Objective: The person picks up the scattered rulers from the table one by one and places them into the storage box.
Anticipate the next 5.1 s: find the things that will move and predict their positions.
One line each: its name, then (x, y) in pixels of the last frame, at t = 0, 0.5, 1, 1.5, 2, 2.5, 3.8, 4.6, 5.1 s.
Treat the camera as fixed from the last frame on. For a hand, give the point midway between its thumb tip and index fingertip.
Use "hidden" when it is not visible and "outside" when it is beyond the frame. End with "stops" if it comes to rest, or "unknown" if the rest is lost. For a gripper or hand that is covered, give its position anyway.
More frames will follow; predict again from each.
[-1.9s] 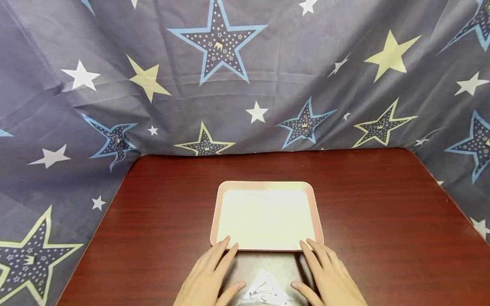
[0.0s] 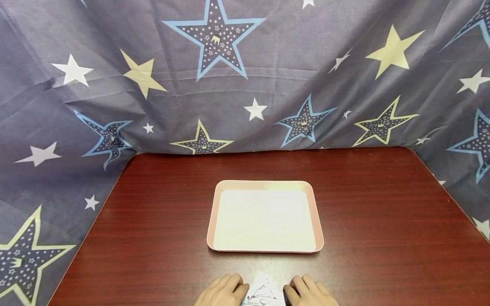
small pink transparent triangle ruler: (263, 292) (264, 294) (266, 294) (266, 288) (268, 274) (268, 265) (269, 237) (265, 228) (263, 229)
left hand: (243, 298) (244, 301) (244, 301) (241, 286) (242, 275) (243, 264) (244, 236) (241, 228) (241, 228)
right hand: (272, 298) outside (270, 303) (276, 290) (277, 276) (275, 265) (276, 239) (273, 231) (272, 232)

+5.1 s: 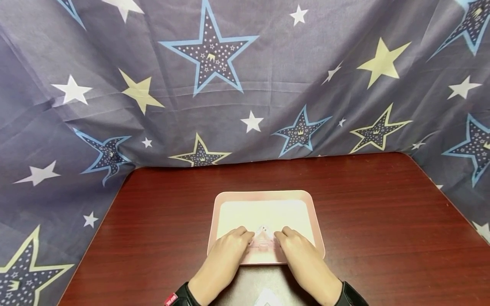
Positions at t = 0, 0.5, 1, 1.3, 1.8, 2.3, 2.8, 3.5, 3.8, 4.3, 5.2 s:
left hand: (241, 239) (243, 244) (245, 245) (247, 246) (247, 248) (244, 245) (244, 240) (249, 260) (250, 271) (252, 284) (255, 304)
right hand: (272, 242) (270, 249) (271, 248) (272, 247) (271, 247) (264, 241) (258, 246) (260, 267) (260, 279) (260, 287) (258, 304)

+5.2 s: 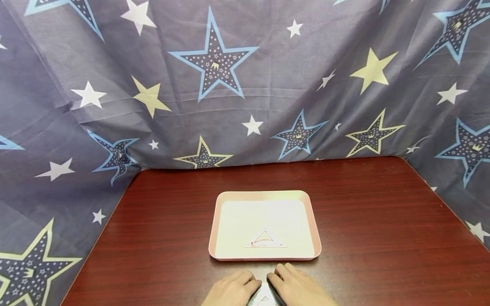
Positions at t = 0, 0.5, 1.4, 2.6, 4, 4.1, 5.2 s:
clear plastic triangle ruler: (264, 297) (265, 298) (264, 295) (263, 249) (264, 245) stops
left hand: (254, 296) (254, 302) (255, 294) (250, 254) (250, 241) stops
right hand: (257, 296) (259, 299) (256, 294) (259, 253) (260, 239) stops

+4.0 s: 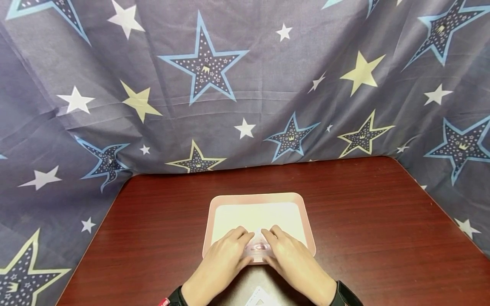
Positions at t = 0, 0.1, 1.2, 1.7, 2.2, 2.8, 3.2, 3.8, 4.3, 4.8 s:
left hand: (244, 245) (244, 245) (245, 245) (246, 246) (246, 248) (246, 241) (251, 254) (252, 277) (254, 290) (254, 297)
right hand: (254, 243) (254, 242) (254, 243) (257, 247) (260, 250) (259, 239) (259, 249) (260, 266) (257, 280) (261, 294)

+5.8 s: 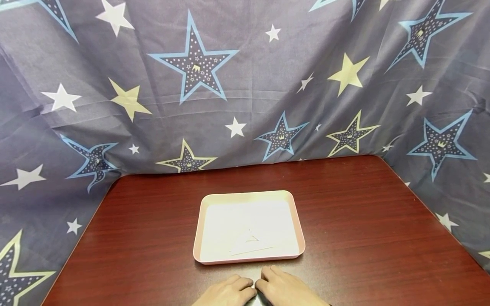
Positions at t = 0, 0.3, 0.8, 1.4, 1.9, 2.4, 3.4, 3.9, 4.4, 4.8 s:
clear plastic triangle ruler: (256, 300) (256, 300) (253, 299) (250, 296) (248, 291) (248, 274) (245, 249) (245, 244) stops
left hand: (247, 300) (248, 301) (245, 299) (241, 296) (235, 290) (235, 271) (231, 252) (230, 245) (229, 245) (229, 251)
right hand: (248, 301) (249, 302) (250, 299) (253, 298) (249, 294) (247, 275) (244, 250) (244, 243) (243, 242) (244, 247)

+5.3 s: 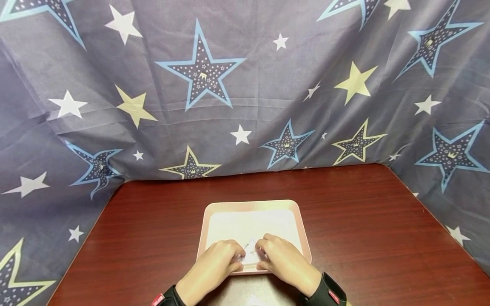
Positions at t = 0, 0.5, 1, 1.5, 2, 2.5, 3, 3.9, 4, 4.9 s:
left hand: (234, 262) (235, 260) (236, 259) (237, 258) (240, 251) (236, 258) (235, 263) (239, 285) (239, 287) (246, 305)
right hand: (250, 259) (251, 258) (254, 256) (255, 255) (253, 253) (254, 263) (255, 280) (255, 297) (256, 297) (251, 305)

